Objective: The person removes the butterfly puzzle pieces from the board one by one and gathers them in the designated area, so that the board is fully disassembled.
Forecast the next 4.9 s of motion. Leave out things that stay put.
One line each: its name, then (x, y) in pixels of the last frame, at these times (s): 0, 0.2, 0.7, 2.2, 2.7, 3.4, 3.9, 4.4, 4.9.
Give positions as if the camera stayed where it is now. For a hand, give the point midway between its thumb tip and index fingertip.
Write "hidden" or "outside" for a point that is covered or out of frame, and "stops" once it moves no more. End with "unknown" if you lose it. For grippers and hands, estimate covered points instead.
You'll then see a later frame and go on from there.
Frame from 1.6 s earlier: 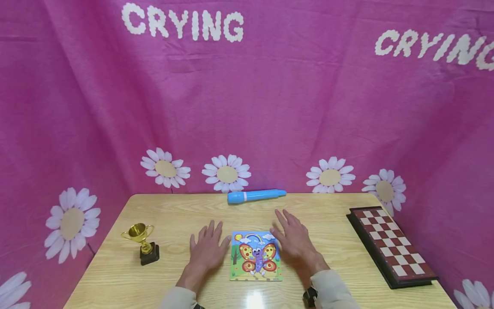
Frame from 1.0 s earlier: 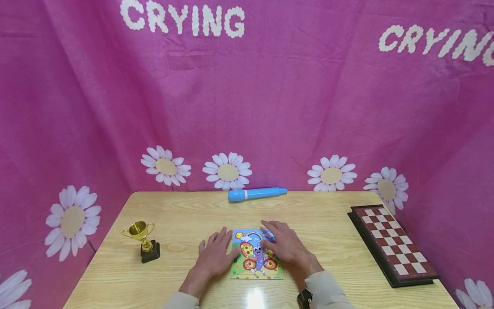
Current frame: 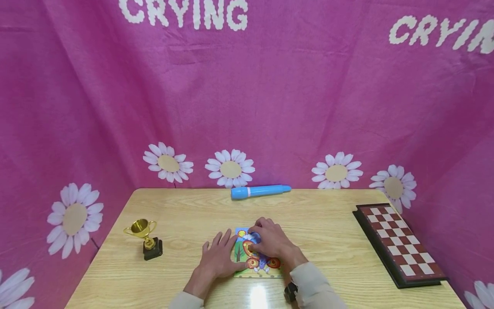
sun corner puzzle piece: (245, 235) (245, 235) (245, 235) (243, 235) (243, 235) (244, 236) (245, 234) (246, 234) (253, 229)
right hand: (251, 235) (249, 235) (244, 235) (243, 235) (245, 236) (247, 233) (247, 233) (248, 228) (256, 222)

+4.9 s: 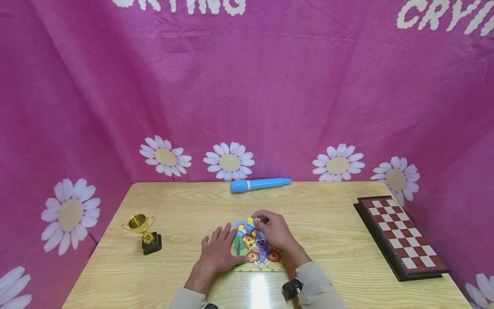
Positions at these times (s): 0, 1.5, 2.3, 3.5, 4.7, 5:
sun corner puzzle piece: (252, 223) (291, 227) hidden (293, 228) stops
right hand: (256, 216) (293, 219) (282, 219) (261, 227) (253, 229) (254, 227)

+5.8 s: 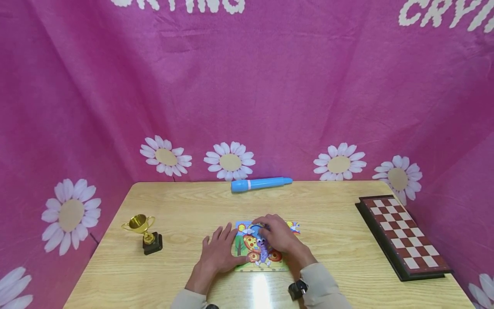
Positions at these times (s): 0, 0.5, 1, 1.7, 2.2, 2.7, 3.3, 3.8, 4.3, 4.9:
rainbow puzzle piece: (259, 227) (271, 226) (287, 224) (304, 225) (308, 227) (312, 228) stops
right hand: (258, 223) (272, 220) (288, 218) (306, 217) (311, 220) (311, 219) (298, 216) (285, 222) (277, 227) (271, 232)

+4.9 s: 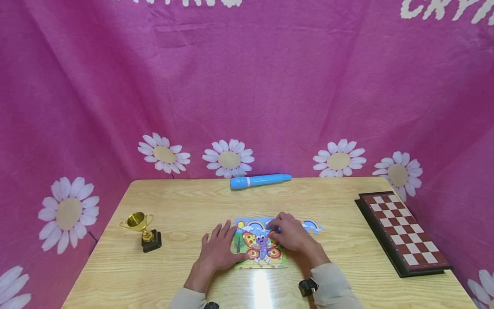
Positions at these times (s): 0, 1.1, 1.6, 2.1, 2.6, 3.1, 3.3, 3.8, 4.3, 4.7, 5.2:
cloud corner puzzle piece: (272, 227) (273, 226) (273, 225) (275, 225) (287, 220) (307, 218) (313, 219) (329, 228) stops
right hand: (270, 229) (269, 225) (270, 224) (274, 221) (287, 215) (307, 212) (314, 212) (328, 218) (328, 220) (320, 216) (292, 217)

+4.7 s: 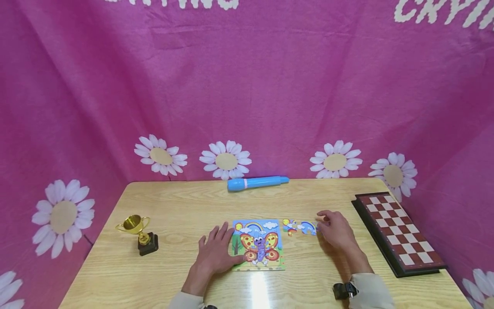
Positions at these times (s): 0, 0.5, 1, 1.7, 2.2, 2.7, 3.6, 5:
tree and wing puzzle piece: (244, 241) (244, 241) (244, 241) (244, 241) (244, 241) (244, 241) (243, 240) (271, 236)
right hand: (317, 217) (290, 218) (271, 230) (255, 237) (251, 240) (251, 240) (251, 236) (279, 229)

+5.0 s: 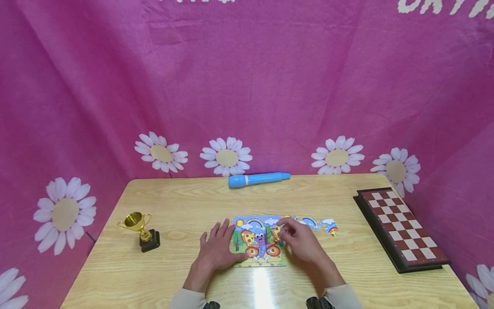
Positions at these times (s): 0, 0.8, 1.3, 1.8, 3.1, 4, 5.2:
tree and wing puzzle piece: (272, 233) (292, 235) (292, 236) hidden (302, 239) (302, 239) hidden
right hand: (280, 226) (298, 229) (298, 229) (278, 232) (265, 236) (266, 235) (269, 231)

